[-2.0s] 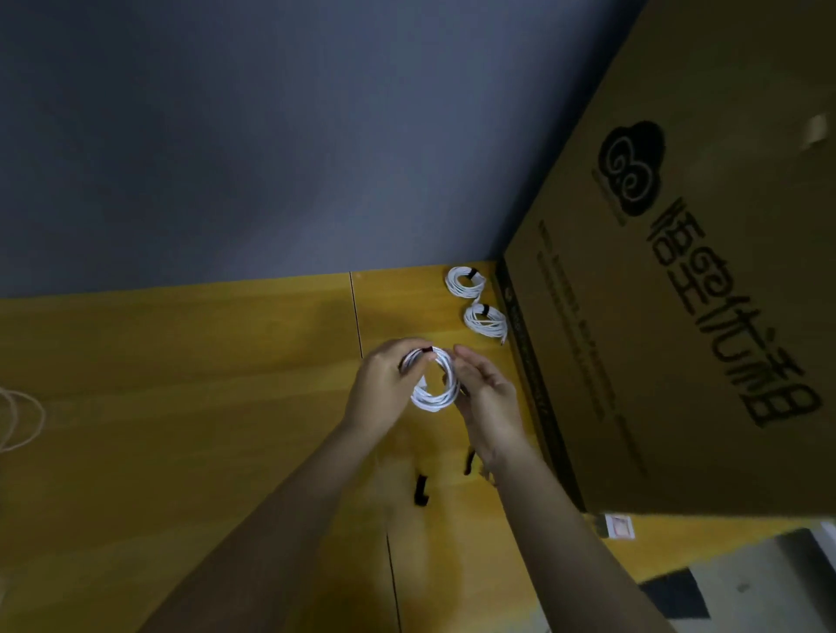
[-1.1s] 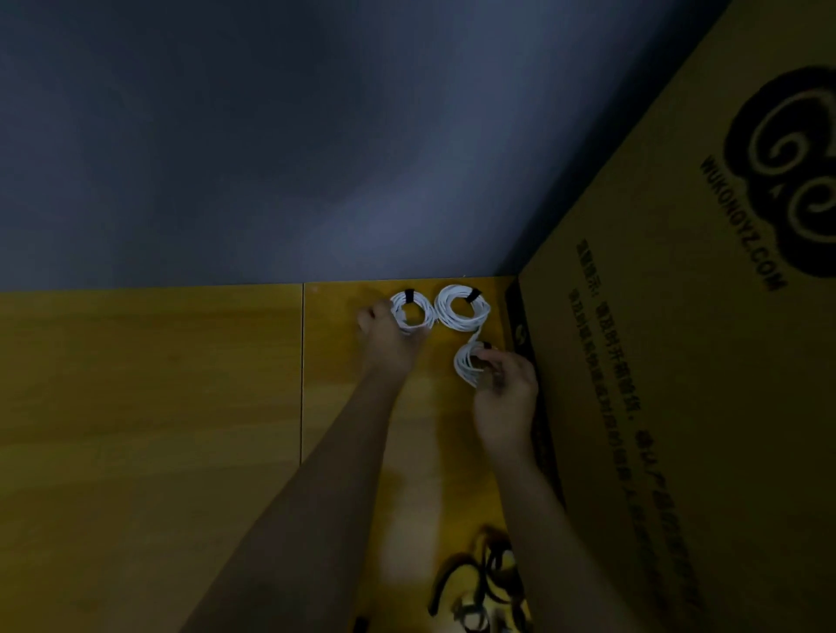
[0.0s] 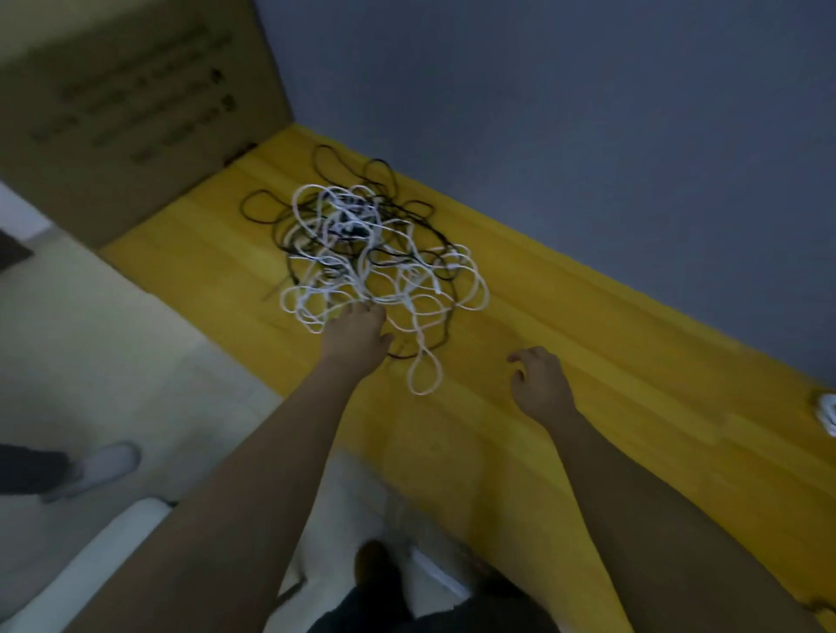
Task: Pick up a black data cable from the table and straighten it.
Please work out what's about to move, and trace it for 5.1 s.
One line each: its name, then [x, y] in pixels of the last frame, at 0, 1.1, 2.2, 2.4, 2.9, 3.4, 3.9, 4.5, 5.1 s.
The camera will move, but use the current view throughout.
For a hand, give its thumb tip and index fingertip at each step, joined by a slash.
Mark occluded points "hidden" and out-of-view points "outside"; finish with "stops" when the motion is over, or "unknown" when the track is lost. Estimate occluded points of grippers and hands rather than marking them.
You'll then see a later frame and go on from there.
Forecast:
black data cable: [342, 232] [379, 294] [424, 211] [454, 167] outside [508, 108] [531, 72] [400, 226] [397, 257]
left hand: [390, 331]/[380, 315] [220, 226]/[221, 221] [242, 33]/[232, 24] outside outside outside outside [244, 50]/[241, 56] [204, 117]/[206, 133]
right hand: [520, 367]/[510, 356] [277, 261]/[289, 261] [242, 118]/[246, 122] [253, 72]/[244, 79] outside outside outside [207, 126]/[220, 127] [230, 125]/[211, 108]

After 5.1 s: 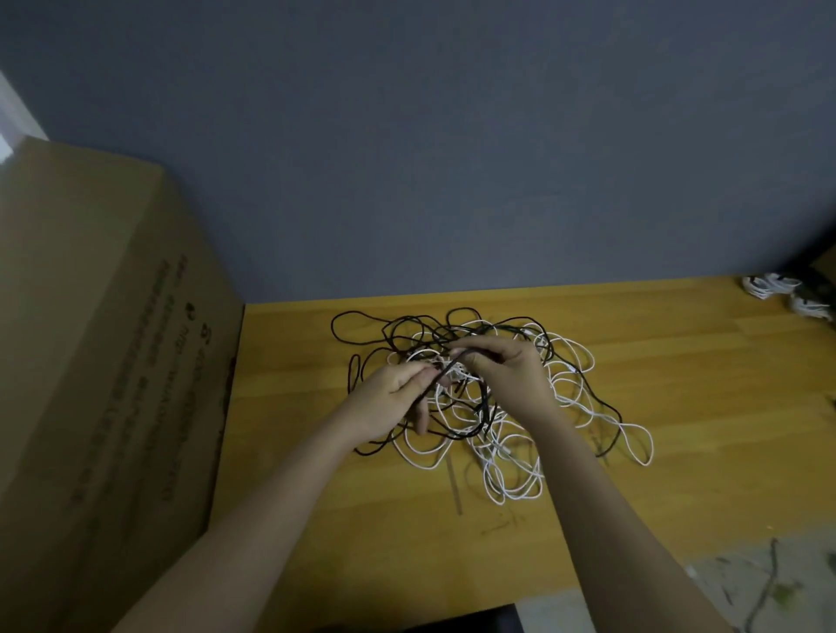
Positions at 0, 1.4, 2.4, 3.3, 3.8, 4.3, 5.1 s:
black data cable: [447, 368] [404, 335] [420, 372] [538, 181] [525, 241] [502, 250] [488, 263]
left hand: [435, 366]/[458, 382] [361, 295]/[385, 316] [410, 366]/[411, 391] [552, 13]/[573, 57] [556, 25]/[579, 68] [490, 38]/[519, 77] [469, 212]/[469, 236]
right hand: [462, 355]/[450, 351] [431, 341]/[424, 345] [445, 382]/[449, 380] [525, 211]/[524, 199] [555, 298]/[543, 282] [492, 285]/[477, 272] [516, 269]/[524, 249]

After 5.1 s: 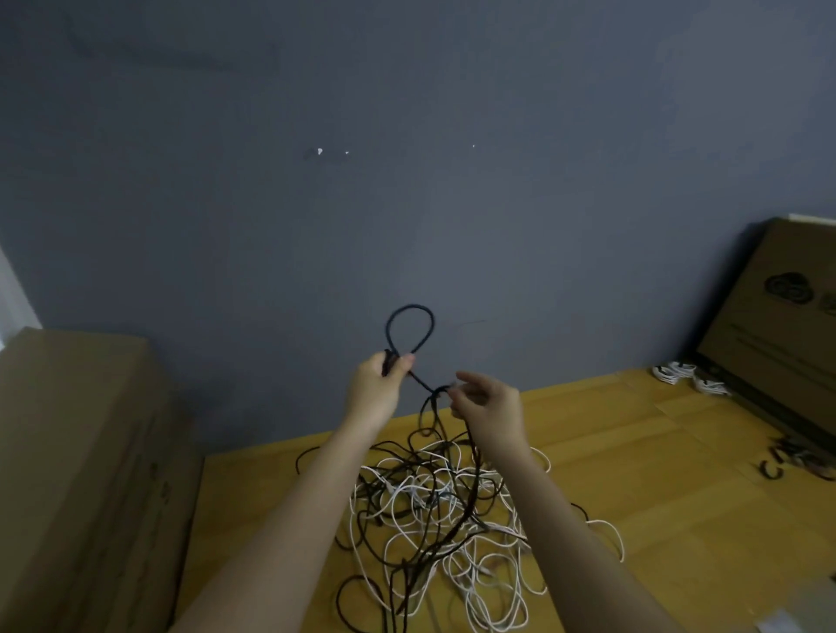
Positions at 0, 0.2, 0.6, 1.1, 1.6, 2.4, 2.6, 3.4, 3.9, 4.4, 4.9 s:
black data cable: [428, 388] [426, 391] [417, 386] [428, 379] [396, 370] [403, 285] [387, 281] [426, 327] [386, 375] [419, 432] [365, 413]
left hand: [408, 351]/[410, 369] [368, 324]/[378, 342] [322, 305]/[334, 323] [404, 305]/[409, 319] [310, 304]/[324, 325] [367, 296]/[347, 310] [336, 271]/[315, 285] [427, 336]/[399, 358] [382, 323]/[397, 337] [422, 413]/[415, 470] [372, 391]/[381, 410]
right hand: [452, 389]/[455, 373] [511, 424]/[505, 418] [538, 449]/[532, 443] [420, 442]/[410, 422] [494, 406]/[481, 417] [514, 300]/[496, 306] [505, 331]/[490, 338] [512, 279]/[513, 282] [403, 429]/[387, 435] [436, 412]/[434, 406] [374, 503]/[366, 495]

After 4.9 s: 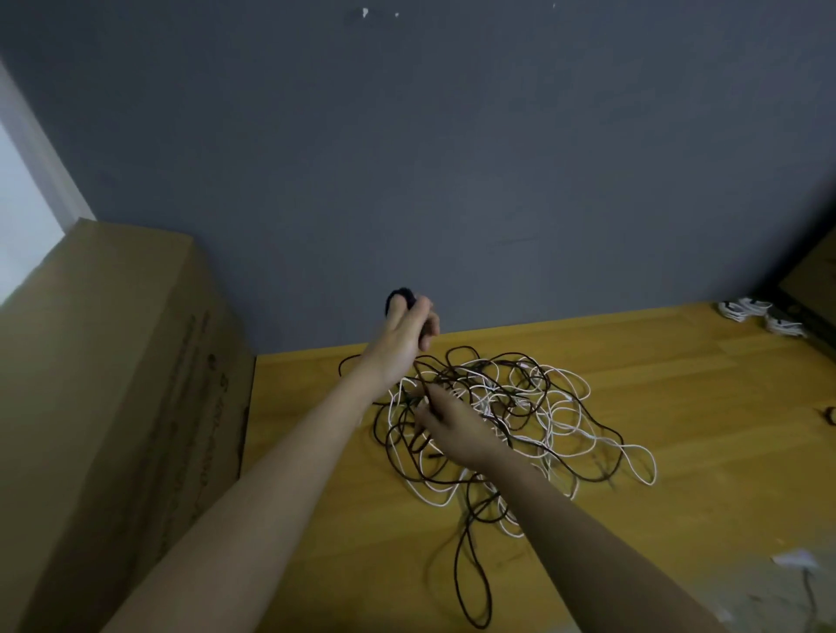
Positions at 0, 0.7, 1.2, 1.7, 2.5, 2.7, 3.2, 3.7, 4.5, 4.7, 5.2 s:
black data cable: [410, 320] [412, 312] outside outside outside outside outside [513, 67] [475, 97] [509, 166] [516, 126]
left hand: [419, 296]/[429, 317] [419, 307]/[394, 328] outside outside outside outside outside/[505, 4] outside/[543, 30] [542, 128]/[476, 124] [551, 174]/[490, 193] [543, 79]/[548, 106]
right hand: [416, 407]/[408, 399] [481, 373]/[474, 376] [641, 2]/[634, 38] outside outside outside/[651, 12] outside [535, 130]/[529, 160] [554, 216]/[535, 219] [602, 149]/[600, 150] [497, 267]/[487, 280]

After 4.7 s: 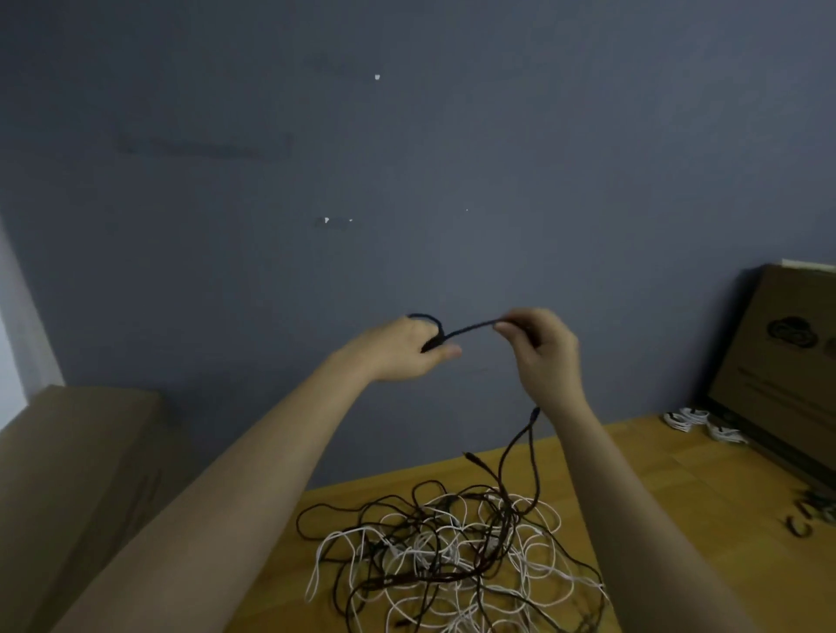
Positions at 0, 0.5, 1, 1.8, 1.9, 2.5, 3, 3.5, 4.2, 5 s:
black data cable: [434, 337] [434, 310] [423, 409] [416, 335] [424, 317] [458, 318] [396, 326] [433, 384] [416, 388] [408, 413]
left hand: [464, 343]/[422, 356] [446, 285]/[451, 303] [459, 456]/[425, 433] [424, 323]/[424, 352] [437, 305]/[436, 335] [462, 265]/[458, 308] [427, 326]/[415, 348] [447, 359]/[430, 394] [448, 403]/[431, 398] [442, 413]/[424, 422]
right hand: [500, 323]/[500, 324] [436, 415]/[429, 426] [451, 449]/[450, 461] [501, 437]/[491, 411] [495, 411]/[489, 380] [543, 296]/[522, 299] [438, 411]/[428, 416] [460, 363]/[462, 365] [421, 475]/[417, 476] [438, 506]/[431, 504]

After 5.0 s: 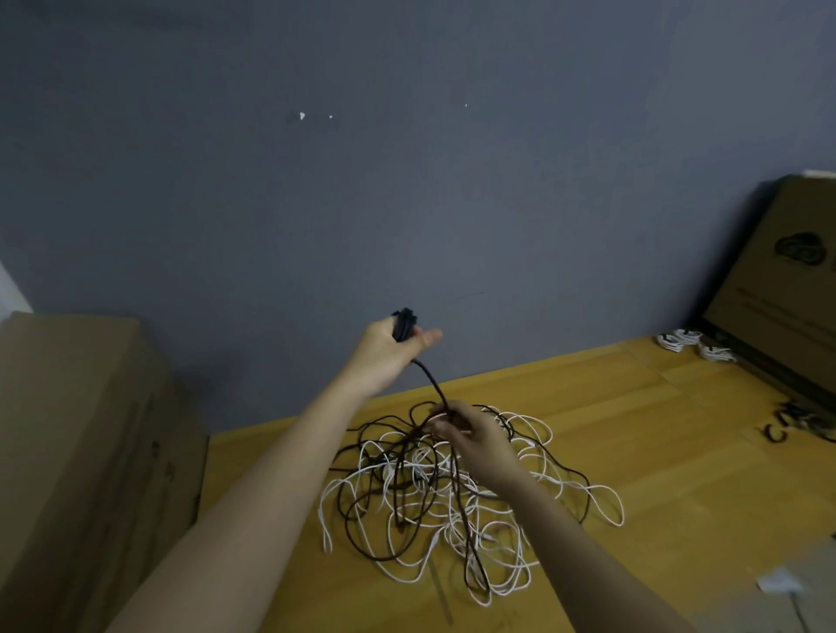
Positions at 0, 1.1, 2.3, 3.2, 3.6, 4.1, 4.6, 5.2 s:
black data cable: [404, 330] [381, 305] [434, 385] [397, 331] [409, 364] [402, 346] [392, 304] [397, 398]
left hand: [440, 329]/[420, 339] [384, 269]/[376, 303] [440, 352]/[451, 407] [432, 326]/[427, 353] [430, 337]/[426, 382] [388, 299]/[399, 351] [420, 296]/[420, 314] [417, 374]/[403, 412]
right hand: [436, 421]/[429, 419] [489, 304]/[475, 318] [470, 353]/[472, 348] [413, 391]/[406, 390] [433, 369]/[426, 364] [442, 338]/[435, 352] [405, 407]/[392, 416] [441, 398]/[444, 396]

